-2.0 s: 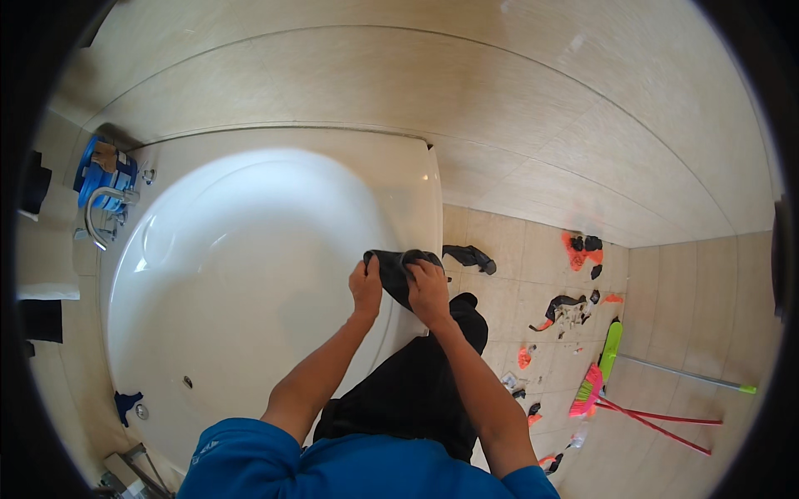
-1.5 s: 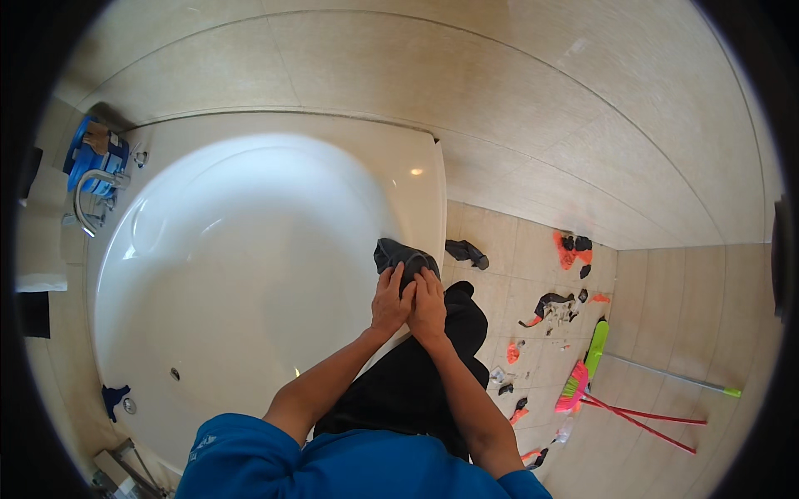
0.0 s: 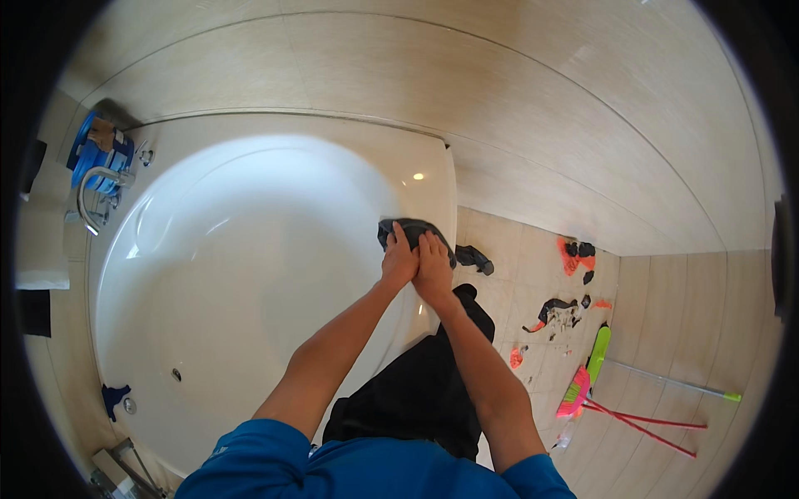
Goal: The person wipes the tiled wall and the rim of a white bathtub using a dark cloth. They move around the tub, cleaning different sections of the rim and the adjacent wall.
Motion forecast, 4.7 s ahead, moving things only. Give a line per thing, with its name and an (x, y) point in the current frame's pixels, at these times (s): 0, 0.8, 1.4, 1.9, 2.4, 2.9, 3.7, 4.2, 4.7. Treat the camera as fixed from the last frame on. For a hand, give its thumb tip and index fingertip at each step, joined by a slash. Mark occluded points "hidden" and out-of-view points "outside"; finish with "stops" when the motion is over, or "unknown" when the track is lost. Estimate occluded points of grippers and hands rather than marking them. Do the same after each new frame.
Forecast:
dark gray cloth: (415, 233) (419, 267) (420, 273) (421, 257) (424, 251) (434, 242) (430, 198) (432, 173) (444, 193)
left hand: (421, 250)/(391, 225) (424, 292)/(406, 260) (422, 295)/(406, 268) (427, 286)/(421, 257) (428, 290)/(432, 265) (437, 283)/(443, 257) (428, 226)/(441, 200) (431, 194)/(438, 174) (440, 197)/(438, 177)
right hand: (416, 257)/(422, 236) (422, 295)/(431, 276) (421, 297)/(432, 278) (427, 288)/(441, 271) (429, 288)/(447, 271) (436, 285)/(453, 270) (431, 240)/(442, 210) (434, 205)/(441, 182) (446, 218)/(453, 207)

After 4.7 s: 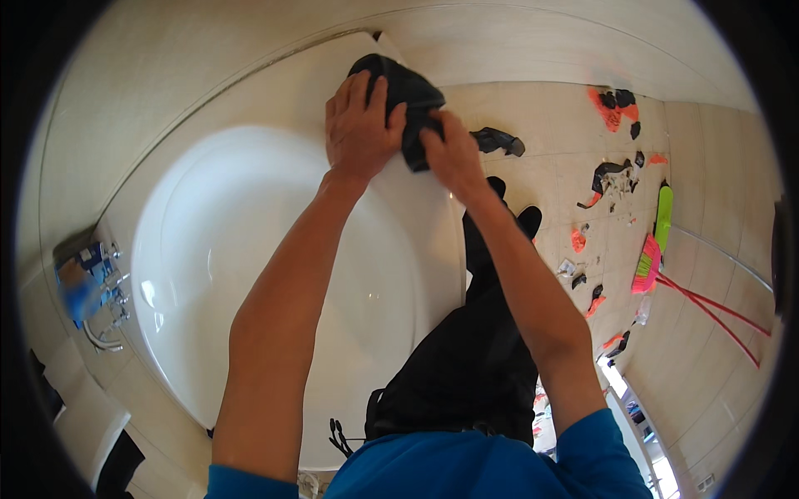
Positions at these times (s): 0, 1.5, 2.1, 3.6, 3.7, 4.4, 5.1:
dark gray cloth: (404, 97) (414, 115) (431, 135) (413, 156) (413, 148) (411, 150) (402, 145)
left hand: (399, 106)/(383, 82) (404, 106)/(382, 76) (403, 121)/(392, 90) (396, 123)/(389, 96) (396, 122)/(389, 95) (394, 109)/(387, 92) (394, 107)/(385, 92)
right hand: (422, 130)/(427, 108) (429, 105)/(430, 94) (445, 129)/(439, 129) (440, 145)/(435, 132) (435, 139)/(433, 126) (411, 151)/(434, 124) (397, 150)/(406, 113)

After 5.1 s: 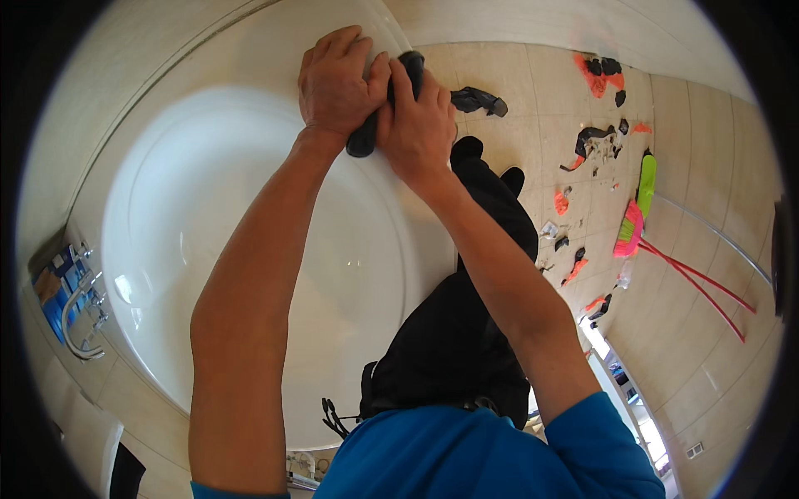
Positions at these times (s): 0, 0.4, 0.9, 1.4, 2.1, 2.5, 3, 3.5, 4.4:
dark gray cloth: (387, 100) (383, 123) (380, 117) (379, 117) (397, 102) (409, 162) (410, 186) (425, 206) (353, 128)
left hand: (378, 59)/(368, 44) (381, 55)/(369, 42) (380, 51)/(365, 40) (377, 53)/(363, 38) (390, 122)/(381, 102) (394, 197)/(397, 183) (418, 194)/(392, 166) (408, 211)/(395, 193) (349, 144)/(334, 131)
right hand: (380, 105)/(392, 66) (388, 130)/(399, 93) (384, 122)/(397, 87) (382, 124)/(395, 88) (391, 116)/(400, 85) (408, 178)/(407, 147) (396, 150)/(397, 134) (370, 130)/(369, 102) (358, 96)/(350, 84)

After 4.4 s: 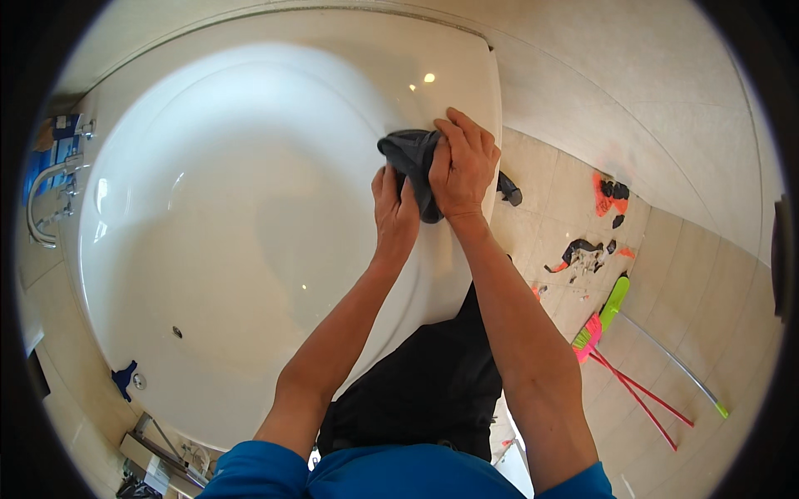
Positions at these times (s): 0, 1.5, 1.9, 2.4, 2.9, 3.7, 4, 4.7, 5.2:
dark gray cloth: (413, 162) (377, 189) (347, 102) (390, 215) (401, 182) (424, 221) (412, 253) (404, 208) (394, 208)
left hand: (407, 174)/(392, 156) (377, 198)/(374, 198) (347, 116)/(324, 101) (387, 222)/(383, 214) (403, 197)/(391, 183) (422, 239)/(412, 225) (409, 269)/(405, 257) (409, 225)/(401, 213) (393, 215)/(392, 207)
right hand: (441, 138)/(438, 125) (438, 136)/(438, 121) (440, 136)/(440, 123) (441, 136)/(443, 122) (423, 137)/(436, 119) (422, 136)/(435, 113) (423, 202)/(418, 169) (424, 206)/(423, 197) (422, 206)/(420, 200)

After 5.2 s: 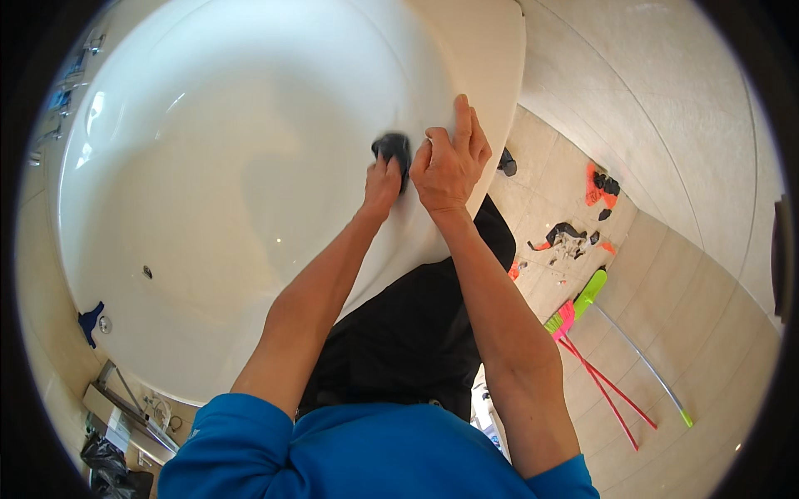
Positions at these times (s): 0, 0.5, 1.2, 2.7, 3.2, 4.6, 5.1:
dark gray cloth: (393, 152) (361, 218) (399, 160) (423, 146) (432, 141) (482, 168) (477, 161)
left hand: (393, 157)/(391, 152) (356, 223)/(355, 228) (399, 177)/(397, 168) (431, 174)/(429, 156) (438, 179)/(426, 146) (482, 162)/(481, 153) (478, 159)/(480, 151)
right hand: (431, 143)/(429, 137) (431, 148)/(430, 143) (429, 144)/(430, 144) (412, 143)/(421, 139) (425, 155)/(430, 144) (465, 181)/(479, 170) (476, 173)/(472, 168)

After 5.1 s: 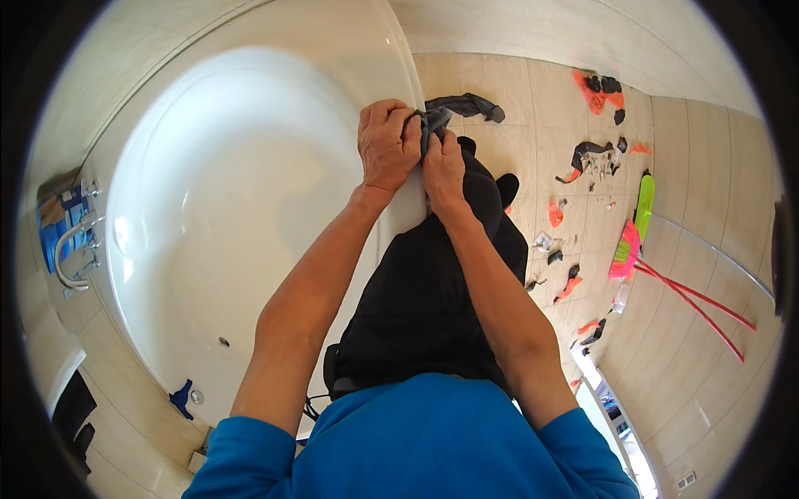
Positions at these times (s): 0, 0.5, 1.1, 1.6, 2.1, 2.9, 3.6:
dark gray cloth: (433, 124) (435, 122) (458, 123) (463, 118) (444, 137) (427, 141) (418, 131)
left hand: (415, 122)/(414, 114) (428, 129)/(424, 115) (444, 131)/(435, 109) (448, 132)/(433, 104) (436, 138)/(419, 113) (424, 140)/(410, 112) (417, 134)/(408, 106)
right hand: (434, 135)/(436, 132) (439, 124)/(433, 116) (436, 134)/(435, 125) (440, 135)/(434, 127) (436, 134)/(424, 139) (424, 146)/(410, 152) (421, 136)/(411, 142)

